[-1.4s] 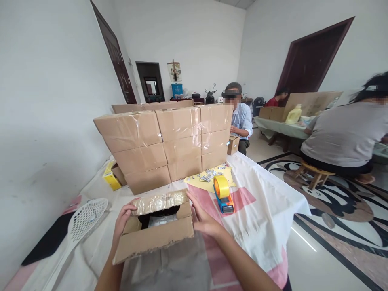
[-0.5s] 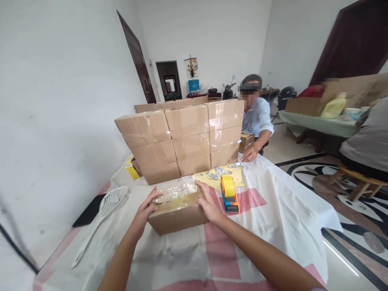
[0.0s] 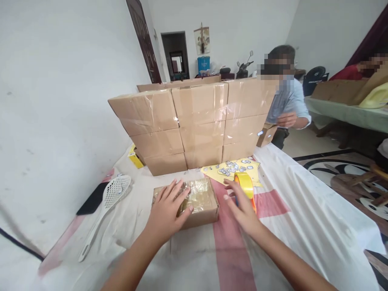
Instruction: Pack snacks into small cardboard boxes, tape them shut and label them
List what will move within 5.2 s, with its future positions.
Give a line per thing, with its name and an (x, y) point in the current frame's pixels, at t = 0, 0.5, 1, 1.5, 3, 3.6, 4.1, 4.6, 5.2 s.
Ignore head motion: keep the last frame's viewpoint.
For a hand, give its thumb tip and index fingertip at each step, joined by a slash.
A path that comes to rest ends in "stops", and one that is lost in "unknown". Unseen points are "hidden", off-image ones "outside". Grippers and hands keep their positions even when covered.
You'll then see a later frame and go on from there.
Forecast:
orange and blue tape dispenser with yellow roll: (245, 191) (245, 191) (238, 197) (242, 201) (239, 215) (237, 215) (236, 215) (233, 214) (234, 210)
left hand: (189, 204)/(190, 190) (190, 212)/(194, 204) (190, 217)/(196, 207) (249, 236)/(239, 241) (243, 246)/(238, 226) (241, 243)/(238, 226) (240, 234)/(240, 229) (232, 224)/(233, 231) (237, 233)/(237, 236)
right hand: (225, 192)/(223, 179) (248, 178)/(248, 179) (242, 184)/(236, 189) (258, 186)/(244, 190) (245, 192)/(235, 199) unknown

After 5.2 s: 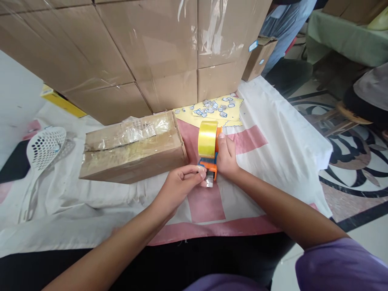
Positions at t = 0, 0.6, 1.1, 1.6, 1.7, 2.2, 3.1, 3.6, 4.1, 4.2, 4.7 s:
orange and blue tape dispenser with yellow roll: (209, 150) (210, 153) (205, 156) (207, 154) (207, 154) (207, 154) (216, 146) (222, 144) (237, 132) (233, 135) (212, 158)
left hand: (208, 172)/(208, 174) (212, 180)/(211, 180) (213, 184)/(212, 182) (211, 183)/(213, 181) (211, 184)/(213, 181) (211, 187)/(215, 182) (217, 191)/(219, 187) (215, 189)/(219, 190) (217, 196)/(221, 199) (215, 194)/(219, 190) (201, 187)/(208, 192)
right hand: (223, 132)/(216, 149) (220, 129)/(219, 149) (204, 146)/(202, 148) (200, 145)/(203, 147) (196, 148)/(202, 147) (201, 147)/(203, 146) (234, 130)/(213, 134) (248, 117)/(220, 116) (264, 110)/(231, 115) (258, 111)/(231, 116) (234, 117)/(209, 133)

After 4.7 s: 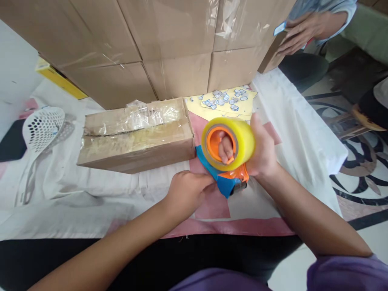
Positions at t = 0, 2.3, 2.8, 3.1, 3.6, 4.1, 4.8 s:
orange and blue tape dispenser with yellow roll: (226, 154) (238, 142) (240, 140) (251, 135) (253, 134) (246, 164) (250, 110)
strip of clear tape: hidden (233, 201) (230, 197) (226, 195) (219, 194) (215, 191) (209, 188)
left hand: (208, 183)/(214, 190) (234, 219)/(234, 211) (231, 217)/(236, 208) (225, 209)/(233, 201) (212, 208)/(217, 205) (198, 184)/(202, 192) (214, 181)/(209, 191)
right hand: (260, 108)/(224, 125) (258, 118)/(231, 132) (257, 121)/(236, 127) (265, 120)/(243, 121) (266, 125)/(248, 130) (255, 142)/(219, 156) (240, 111)/(248, 96)

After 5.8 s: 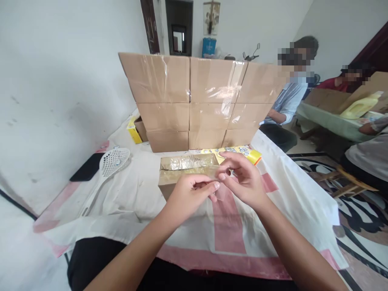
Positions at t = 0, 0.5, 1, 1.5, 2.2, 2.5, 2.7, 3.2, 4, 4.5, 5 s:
strip of clear tape: (221, 183) (206, 181) (185, 172) (181, 160) (156, 162) (162, 166) (166, 170) (166, 168) hidden hidden hidden
small white and blue label: hidden hidden hidden hidden hidden hidden hidden hidden hidden (280, 130) (248, 156)
left hand: (219, 183)/(217, 196) (209, 181)/(210, 193) (187, 177)/(185, 163) (163, 174)/(165, 177) (138, 159)/(141, 168) (152, 167)/(156, 164) (162, 181)/(170, 178) (166, 183)/(169, 180) unknown
right hand: (221, 175)/(221, 155) (206, 168)/(204, 164) (185, 164)/(188, 166) (198, 145)/(204, 147) (169, 164)/(172, 161) (164, 163)/(168, 162) (166, 164)/(167, 164) (174, 162)/(171, 163) (272, 125)/(272, 124) (283, 126)/(279, 132) (252, 153)/(248, 160)

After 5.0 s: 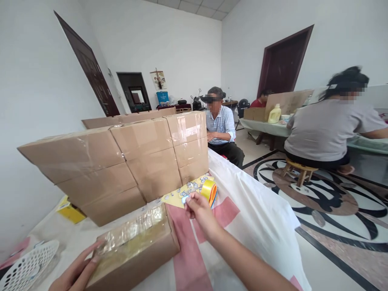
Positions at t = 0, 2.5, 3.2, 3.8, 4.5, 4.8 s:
small white and blue label: (185, 200) (209, 183) (181, 217) (178, 229) (175, 230) (174, 231)
left hand: (98, 255)/(97, 240) (98, 246)/(100, 235) (99, 237)/(102, 229) (100, 246)/(101, 234) stops
right hand: (185, 196)/(189, 202) (209, 182)/(211, 185) (180, 215)/(183, 216) (175, 224)/(179, 226) (172, 229)/(177, 229) (171, 230)/(177, 229)

